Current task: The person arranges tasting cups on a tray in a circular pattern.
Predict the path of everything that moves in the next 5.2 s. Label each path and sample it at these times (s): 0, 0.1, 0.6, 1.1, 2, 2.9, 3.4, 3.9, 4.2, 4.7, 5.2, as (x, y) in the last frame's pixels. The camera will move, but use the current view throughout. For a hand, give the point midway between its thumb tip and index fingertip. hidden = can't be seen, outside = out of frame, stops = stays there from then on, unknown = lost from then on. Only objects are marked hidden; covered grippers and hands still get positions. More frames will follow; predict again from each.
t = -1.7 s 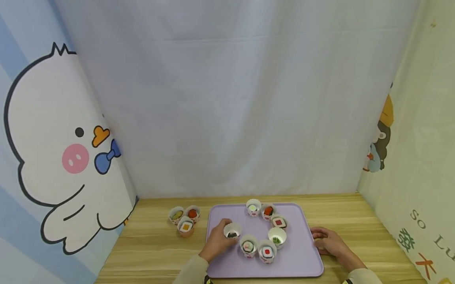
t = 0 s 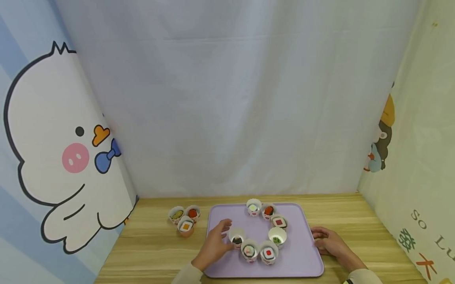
left hand: (231, 228) (231, 226) (218, 214) (200, 211) (180, 217) (186, 222) (186, 221) (187, 221) (187, 222) (183, 221) (191, 216)

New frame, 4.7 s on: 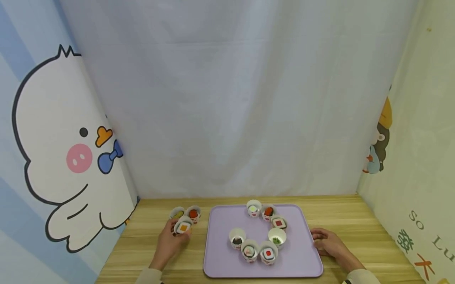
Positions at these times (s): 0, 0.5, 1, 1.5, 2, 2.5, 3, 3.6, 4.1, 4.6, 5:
paper cup with orange-centered sushi: (183, 226) (190, 224) (202, 217) (217, 211) (234, 213) (239, 215) (239, 216) (239, 221) (239, 222) (235, 224) (233, 225)
left hand: (184, 221) (192, 216) (203, 212) (217, 207) (233, 209) (238, 211) (238, 213) (237, 215) (237, 215) (235, 217) (231, 217)

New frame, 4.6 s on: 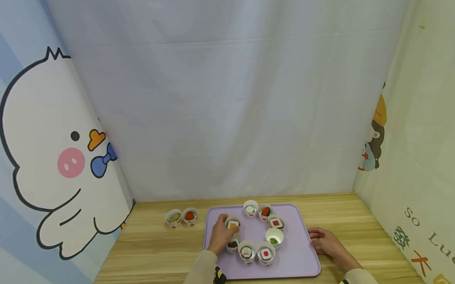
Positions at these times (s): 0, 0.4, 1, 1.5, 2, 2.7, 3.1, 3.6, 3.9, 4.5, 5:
left hand: (232, 218) (228, 218) (223, 218) (213, 211) (199, 205) (173, 201) (167, 206) (171, 211) (172, 210) (173, 213) (176, 214)

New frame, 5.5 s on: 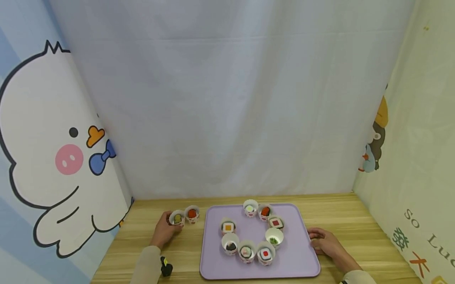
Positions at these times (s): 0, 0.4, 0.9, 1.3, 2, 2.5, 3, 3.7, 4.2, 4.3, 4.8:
paper cup with yellow-green food: (177, 219) (178, 220) (174, 218) (174, 216) (191, 207) (208, 202) (225, 201) (234, 205) (235, 210) (235, 211) (236, 214)
left hand: (179, 215) (180, 216) (177, 213) (178, 211) (194, 202) (210, 198) (226, 198) (234, 203) (235, 207) stops

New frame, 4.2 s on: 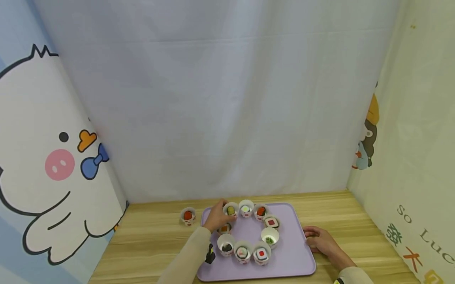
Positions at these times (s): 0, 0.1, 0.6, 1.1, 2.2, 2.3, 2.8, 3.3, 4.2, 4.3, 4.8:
paper cup with yellow-green food: (230, 211) (231, 211) (232, 215) (232, 214) (223, 216) stops
left hand: (231, 207) (231, 208) (232, 210) (233, 209) (224, 211) (223, 211) (220, 206) (212, 199) (182, 198) (182, 200) (183, 208)

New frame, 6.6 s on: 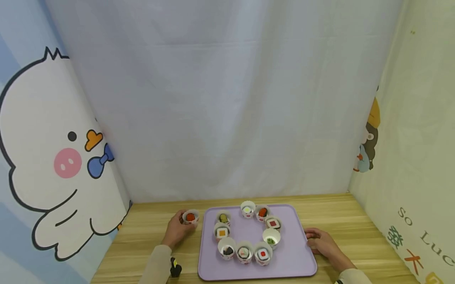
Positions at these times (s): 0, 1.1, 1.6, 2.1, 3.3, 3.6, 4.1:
paper cup with red roe sushi: (191, 218) (206, 202) (221, 199) (229, 198) (235, 202) (234, 203) (234, 209)
left hand: (192, 213) (208, 199) (222, 196) (229, 197) (234, 201) stops

